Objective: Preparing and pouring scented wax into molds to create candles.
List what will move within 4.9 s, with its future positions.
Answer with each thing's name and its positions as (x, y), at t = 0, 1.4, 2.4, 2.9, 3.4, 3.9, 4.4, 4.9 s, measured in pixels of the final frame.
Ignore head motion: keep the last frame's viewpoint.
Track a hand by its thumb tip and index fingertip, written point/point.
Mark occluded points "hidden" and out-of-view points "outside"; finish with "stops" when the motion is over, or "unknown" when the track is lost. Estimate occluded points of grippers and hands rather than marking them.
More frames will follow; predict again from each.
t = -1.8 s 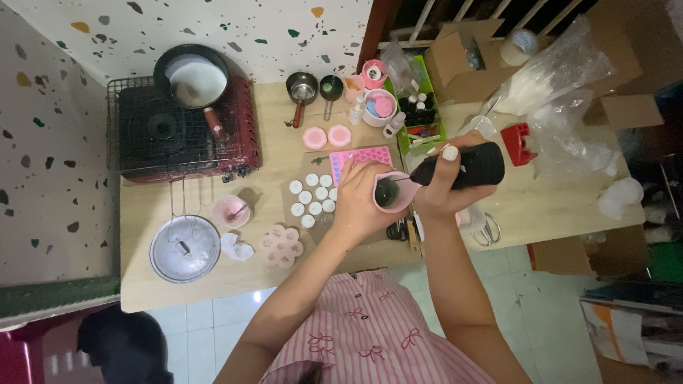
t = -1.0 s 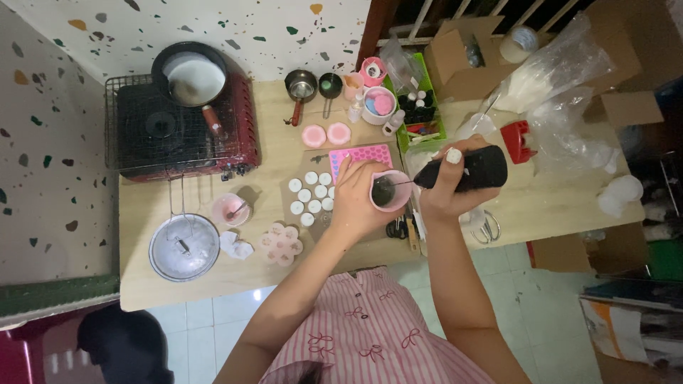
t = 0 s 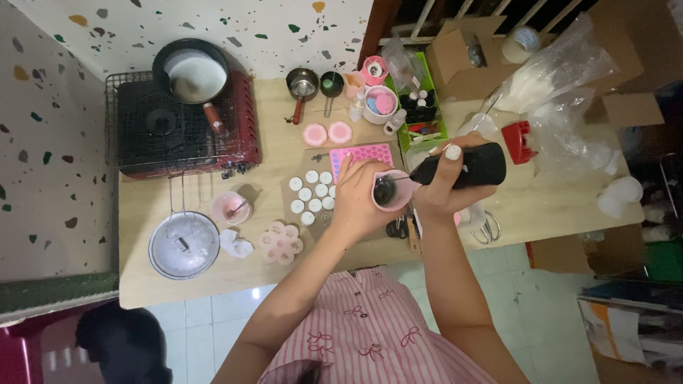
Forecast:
black handheld electric mixer: (464, 167) (468, 181) (465, 182) (466, 177) stops
right hand: (451, 147)/(450, 152) (457, 161)/(457, 163) (455, 164)/(456, 164) (454, 157)/(455, 159) stops

